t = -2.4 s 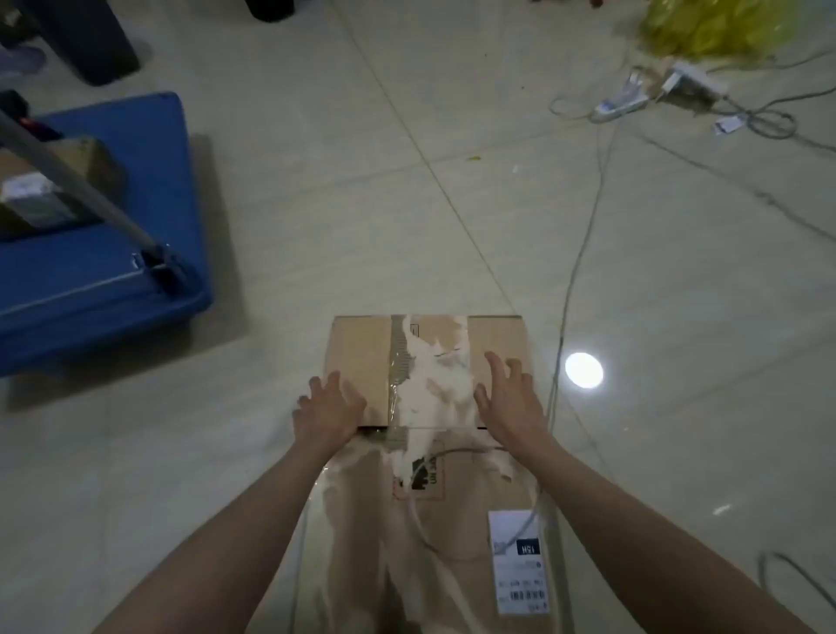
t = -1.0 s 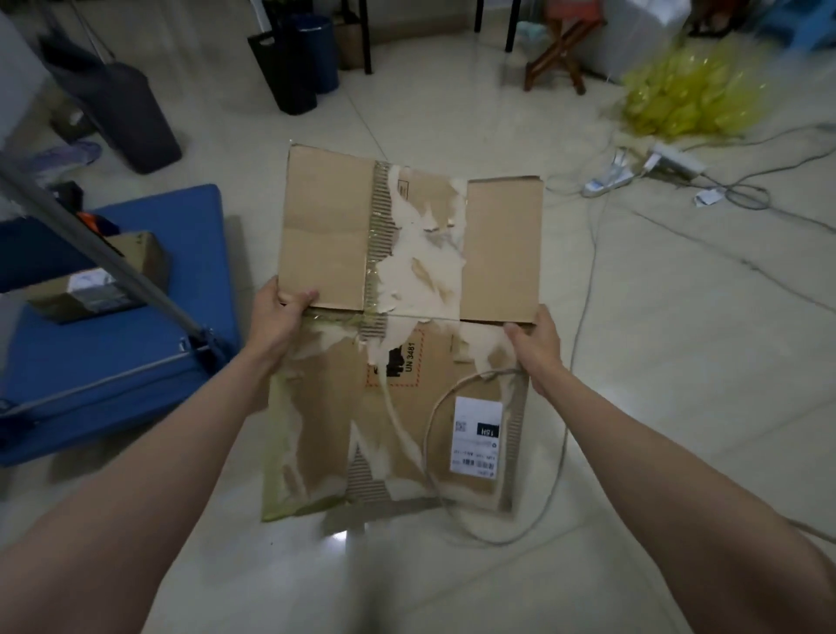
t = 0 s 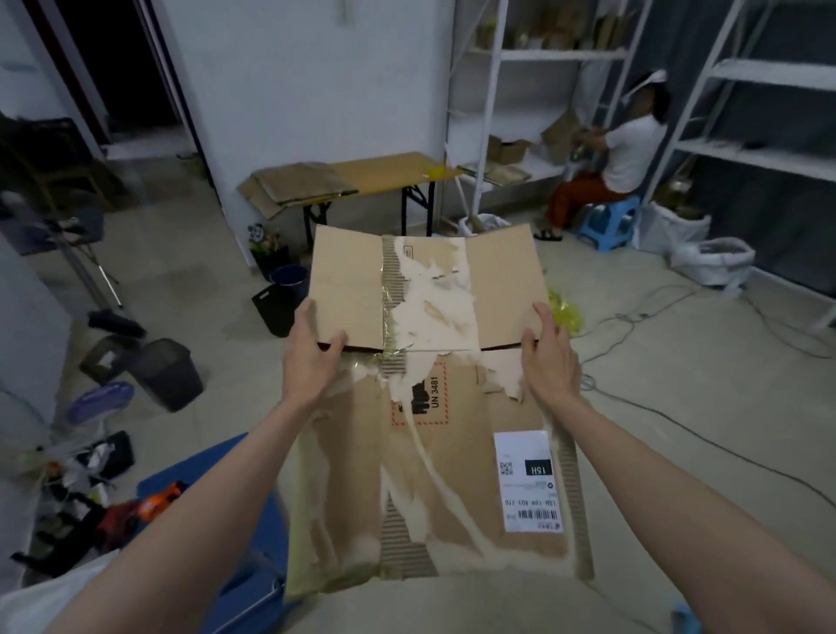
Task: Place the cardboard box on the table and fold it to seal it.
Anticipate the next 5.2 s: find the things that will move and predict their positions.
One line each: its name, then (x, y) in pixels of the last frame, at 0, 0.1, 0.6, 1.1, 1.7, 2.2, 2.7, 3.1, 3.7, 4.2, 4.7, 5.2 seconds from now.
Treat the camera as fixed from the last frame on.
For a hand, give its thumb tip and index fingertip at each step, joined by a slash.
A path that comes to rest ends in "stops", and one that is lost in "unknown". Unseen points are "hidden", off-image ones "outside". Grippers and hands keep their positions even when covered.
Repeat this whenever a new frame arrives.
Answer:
brown cardboard box with white label: (431, 399) (438, 390) (465, 314) (434, 259) (389, 175) (393, 151) (392, 137) (391, 127) (404, 130) (399, 136) (384, 148) (378, 158)
left hand: (342, 331)/(310, 297) (349, 317)/(314, 279) (391, 250)/(360, 227) (369, 210)/(345, 194) (341, 129)/(323, 117) (358, 115)/(344, 105) (360, 109)/(347, 100) (363, 103)/(352, 96) (380, 111)/(371, 107) (374, 124)/(365, 120) (362, 142)/(351, 138) (357, 157)/(347, 153)
right hand: (530, 328)/(538, 304) (539, 316)/(548, 294) (545, 240)/(551, 224) (491, 199)/(496, 187) (437, 123)/(443, 115) (432, 113)/(437, 107) (422, 106)/(426, 101) (417, 100)/(421, 94) (427, 110)/(430, 106) (414, 121)/(416, 117) (397, 137)/(397, 133) (390, 151)/(390, 147)

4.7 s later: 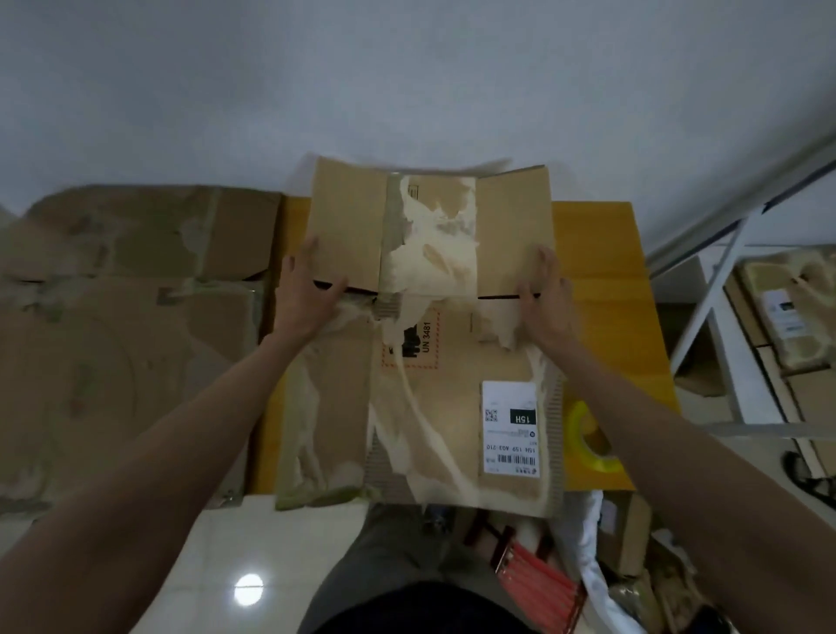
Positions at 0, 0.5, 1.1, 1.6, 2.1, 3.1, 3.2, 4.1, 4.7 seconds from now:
brown cardboard box with white label: (426, 337) (414, 312) (400, 320) (402, 322) (399, 326) (406, 248) (409, 232) (396, 245) (387, 264)
left hand: (346, 276)/(315, 238) (348, 275)/(322, 239) (340, 292)/(314, 265) (483, 324)/(458, 298) (497, 337)/(470, 308) (343, 162)/(329, 124) (288, 129)/(278, 90) (279, 168)/(261, 113) (271, 192)/(247, 107)
right hand: (525, 281)/(544, 247) (490, 272)/(505, 244) (483, 296)/(492, 267) (505, 307)/(494, 301) (494, 320)/(491, 312) (517, 202)/(520, 189) (531, 185)/(536, 169) (545, 201)/(562, 174) (514, 219)/(541, 126)

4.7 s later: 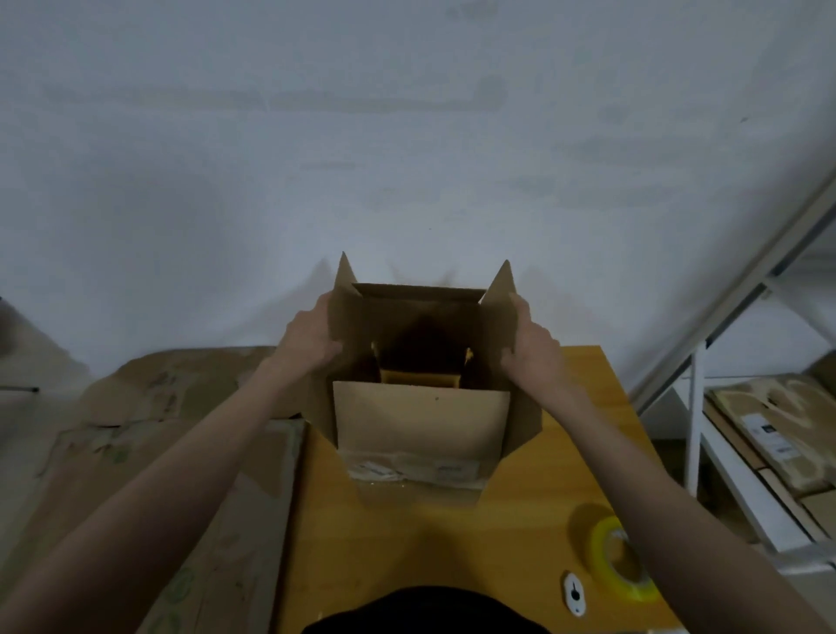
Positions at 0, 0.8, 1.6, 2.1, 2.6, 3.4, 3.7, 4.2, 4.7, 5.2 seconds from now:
brown cardboard box with white label: (421, 386) (431, 392) (437, 388) (442, 385) (437, 384) (434, 388) stops
left hand: (341, 340)/(332, 292) (348, 345)/(333, 305) (393, 398)/(401, 293) (412, 401)/(411, 308) (413, 396)/(406, 333) (428, 339)/(422, 305) (433, 377)/(425, 341) (446, 351)/(439, 325) (580, 427)/(580, 384) (582, 512)/(578, 474)
right hand: (507, 350)/(514, 295) (529, 347)/(535, 308) (528, 344)/(532, 305) (537, 344)/(541, 303) (507, 321)/(532, 279) (454, 382)/(462, 351) (455, 382)/(461, 352) (487, 364)/(482, 335) (611, 439)/(618, 406) (629, 553)/(629, 524)

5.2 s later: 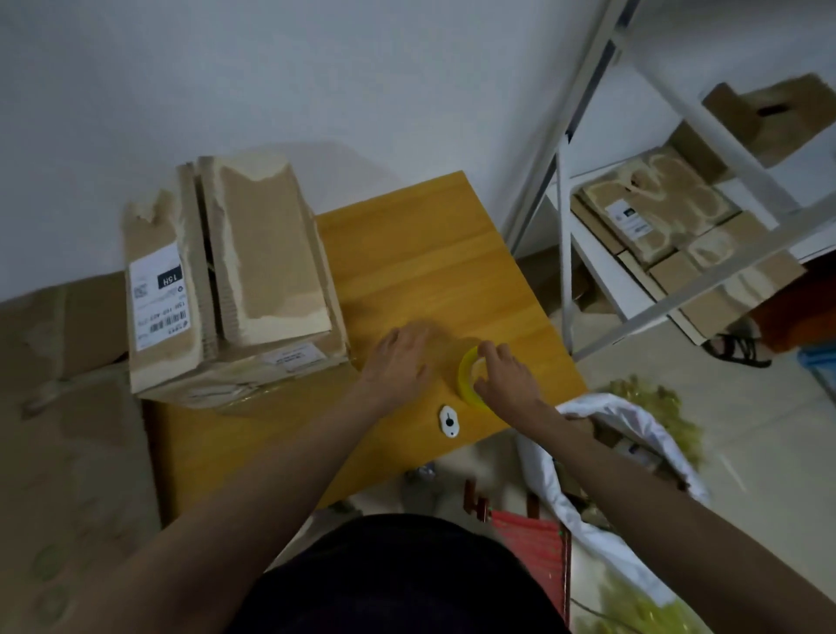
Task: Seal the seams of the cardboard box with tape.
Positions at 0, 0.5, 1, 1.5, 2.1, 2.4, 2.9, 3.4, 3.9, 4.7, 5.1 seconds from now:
roll of yellow packing tape: (485, 378) (488, 367) (417, 274) (289, 221) (134, 210) (105, 226) (76, 231) (149, 217) (153, 253) (110, 225) (89, 185)
left hand: (429, 361)/(425, 325) (414, 343)/(411, 313) (387, 250)/(399, 233) (281, 181)/(281, 168) (136, 175)/(141, 158) (130, 182)/(153, 166) (116, 178)/(117, 174) (115, 186)/(120, 186) (86, 197)/(113, 162) (85, 163)/(101, 140) (99, 134)/(108, 107)
right hand: (481, 379)/(482, 354) (467, 396)/(479, 383) (423, 299)/(437, 292) (313, 244)/(333, 236) (180, 216)/(199, 209) (192, 197)/(164, 206) (167, 196)/(160, 207) (159, 172)/(182, 182) (141, 213)/(189, 220) (145, 239)/(165, 185) (104, 192)/(159, 178)

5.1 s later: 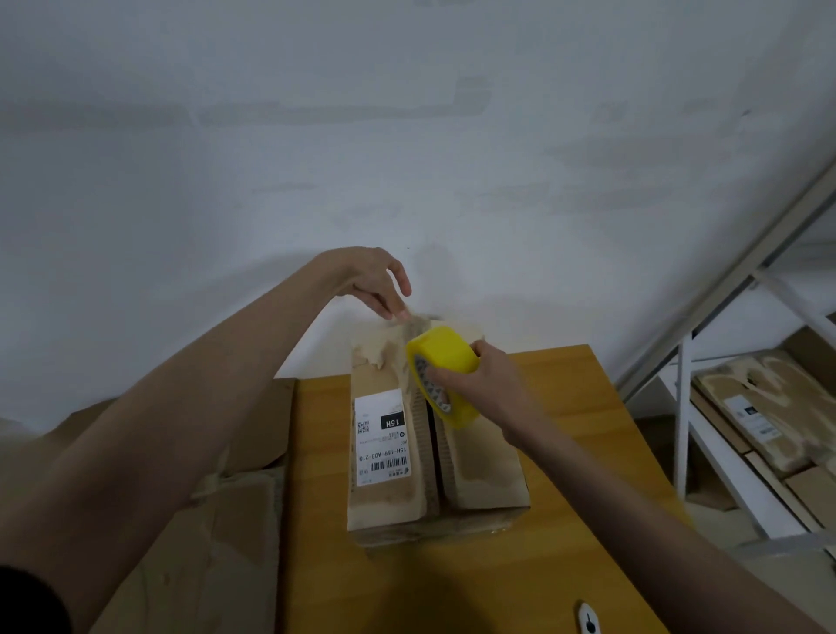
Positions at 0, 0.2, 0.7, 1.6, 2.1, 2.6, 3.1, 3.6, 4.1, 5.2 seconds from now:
brown cardboard box with white label: (432, 434) (432, 434) (432, 429) (430, 442) (419, 450) (400, 495) (401, 505) (413, 517) (410, 518) (452, 521)
roll of yellow packing tape: (444, 375) (436, 362) (439, 368) (434, 367) (424, 374) (390, 410) (364, 452) (367, 464) (367, 467) (425, 505)
left hand: (410, 318)/(409, 296) (417, 300)/(415, 279) (407, 307)/(413, 292) (408, 329)/(413, 330) (397, 339)/(393, 342) (340, 392)/(333, 401) (338, 399)/(334, 414) (349, 414)/(349, 413) (346, 473)/(360, 429) (387, 490)/(398, 442)
right hand: (423, 369)/(450, 359) (425, 356)/(439, 350) (431, 334)/(442, 353) (422, 346)/(426, 347) (414, 377)/(433, 352) (387, 413)/(403, 372) (347, 443)/(378, 405) (355, 463)/(385, 423) (358, 483)/(385, 449) (396, 483)/(424, 474)

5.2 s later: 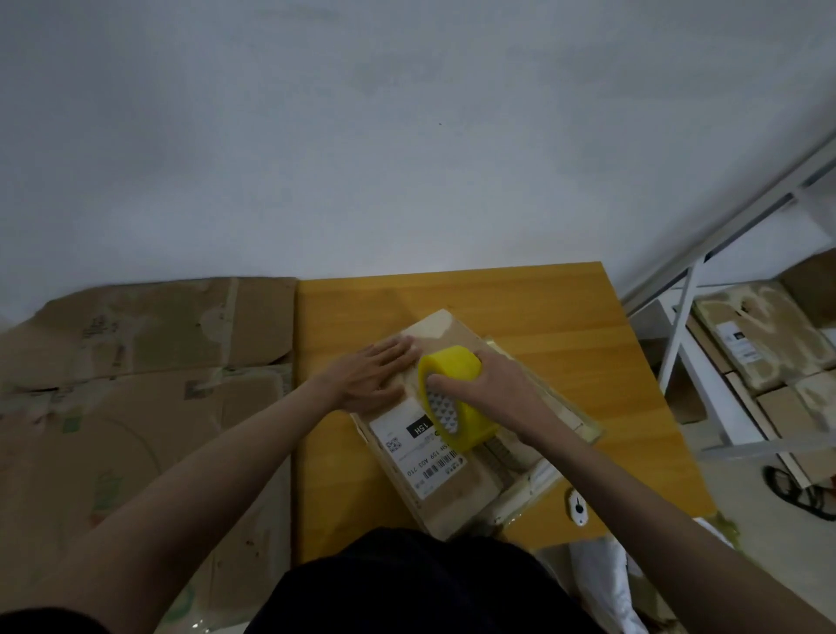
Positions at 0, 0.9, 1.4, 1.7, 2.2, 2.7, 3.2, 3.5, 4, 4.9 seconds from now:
brown cardboard box with white label: (464, 418) (459, 422) (464, 427) (461, 428) (415, 389) (416, 384) (422, 385) (422, 383) (423, 372) (441, 381)
roll of yellow packing tape: (456, 397) (493, 432) (496, 426) (498, 448) (479, 399) (512, 420) (531, 435) (531, 433) (570, 454) (519, 459)
left hand: (408, 385)/(416, 342) (423, 406)/(441, 367) (430, 370)/(440, 356) (442, 395)/(435, 334) (395, 373)/(388, 334) (433, 422)/(429, 369) (492, 459)/(476, 391) (499, 481)/(486, 390) (492, 461)/(484, 381) (493, 461)/(488, 390)
right hand: (429, 375)/(453, 370) (468, 409)/(474, 420) (494, 454)/(515, 424) (488, 471)/(518, 444) (483, 425)/(497, 387) (511, 444)/(526, 412) (529, 456)/(546, 427) (529, 451)/(546, 421) (557, 468)/(571, 442) (535, 478)/(536, 461)

